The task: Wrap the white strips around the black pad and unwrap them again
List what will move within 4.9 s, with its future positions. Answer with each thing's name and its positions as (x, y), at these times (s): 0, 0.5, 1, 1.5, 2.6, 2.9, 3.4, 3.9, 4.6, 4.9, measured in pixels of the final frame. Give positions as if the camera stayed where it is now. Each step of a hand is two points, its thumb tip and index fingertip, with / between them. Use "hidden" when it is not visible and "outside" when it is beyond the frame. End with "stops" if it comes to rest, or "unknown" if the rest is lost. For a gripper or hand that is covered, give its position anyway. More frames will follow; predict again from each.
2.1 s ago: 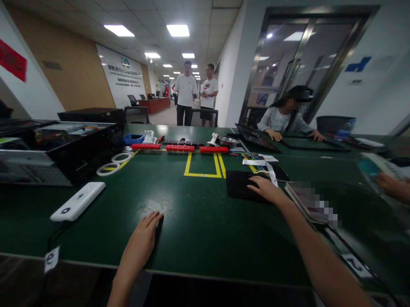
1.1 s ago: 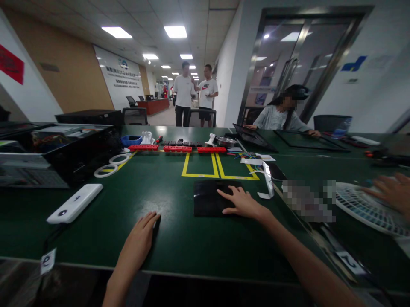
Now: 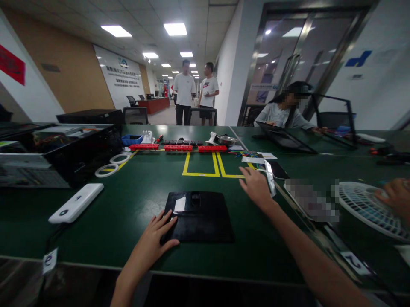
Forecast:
black pad: (197, 217) (197, 217) (197, 214) (196, 213) (196, 213) (196, 213) (196, 213) (196, 213) (195, 213) (202, 209)
white ribbon cable strips: (270, 177) (267, 171) (261, 161) (188, 217) (184, 218) (184, 218) (185, 218) (185, 218) (181, 220) (187, 215)
left hand: (175, 238)/(177, 217) (176, 237)/(175, 215) (176, 234)/(175, 212) (146, 218)/(153, 208) (187, 243)/(188, 221) (188, 242)/(189, 222) (192, 247)/(192, 222) (192, 251)/(193, 225) (154, 221)/(162, 212) (153, 222)/(162, 213)
right hand: (241, 179)/(240, 169) (264, 179)/(265, 172) (270, 174)/(266, 168) (219, 203)/(206, 201) (201, 227)/(191, 221) (203, 232)/(191, 223) (209, 261)/(192, 222) (208, 248)/(192, 222) (196, 238)/(188, 212) (206, 234)/(196, 203)

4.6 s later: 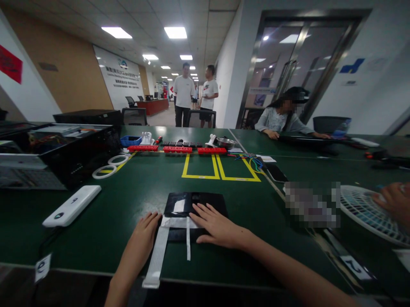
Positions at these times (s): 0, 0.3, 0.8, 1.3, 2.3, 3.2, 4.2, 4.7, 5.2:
black pad: (195, 217) (202, 212) (237, 192) (246, 190) (248, 191) (247, 190) (196, 220) (196, 218) (196, 212)
white ribbon cable strips: (182, 224) (189, 219) (231, 198) (238, 196) (265, 159) (268, 180) (268, 180) (268, 180) (264, 174)
left hand: (153, 225)/(161, 216) (152, 226)/(161, 216) (154, 225)/(161, 216) (154, 226)/(162, 216) (155, 226)/(162, 217) (155, 226)/(161, 216) (179, 245)/(182, 222) (179, 240)/(182, 221) (181, 231)/(183, 214)
right hand: (197, 243)/(189, 216) (207, 239)/(196, 206) (246, 209)/(234, 186) (256, 203)/(243, 187) (285, 173)/(282, 172) (249, 200)/(246, 185) (194, 237)/(194, 208) (247, 181)/(245, 169) (267, 179)/(264, 180)

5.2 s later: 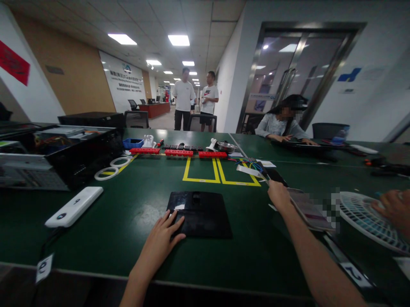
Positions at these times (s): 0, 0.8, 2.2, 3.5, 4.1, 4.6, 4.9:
black pad: (197, 215) (196, 215) (196, 215) (197, 214) (223, 203) (254, 195) (254, 194)
white ribbon cable strips: (264, 179) (184, 218) (184, 220) (182, 221) (213, 208) (248, 200) (248, 200)
left hand: (182, 234)/(184, 217) (172, 239)/(177, 222) (190, 243)/(187, 223) (150, 224)/(156, 215) stops
right hand: (267, 184)/(265, 185) (203, 217)/(192, 216) (199, 246)/(187, 223) (195, 234)/(185, 223) (225, 220)/(214, 199) (264, 211)/(249, 189) (268, 206)/(251, 189)

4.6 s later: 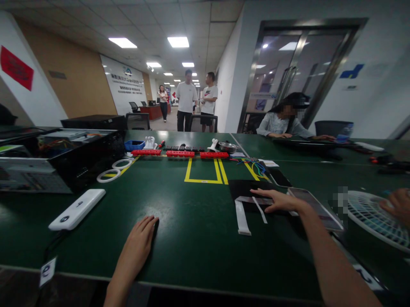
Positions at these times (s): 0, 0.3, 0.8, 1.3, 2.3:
black pad: (258, 195) (257, 195) (259, 196) (259, 196) (217, 210)
white ribbon cable strips: (251, 201) (251, 201) (248, 190) (275, 180) (275, 182)
right hand: (267, 211)/(251, 190) (272, 206)/(253, 189) (271, 191)/(267, 192) (288, 187)/(288, 189) (210, 235)/(208, 203)

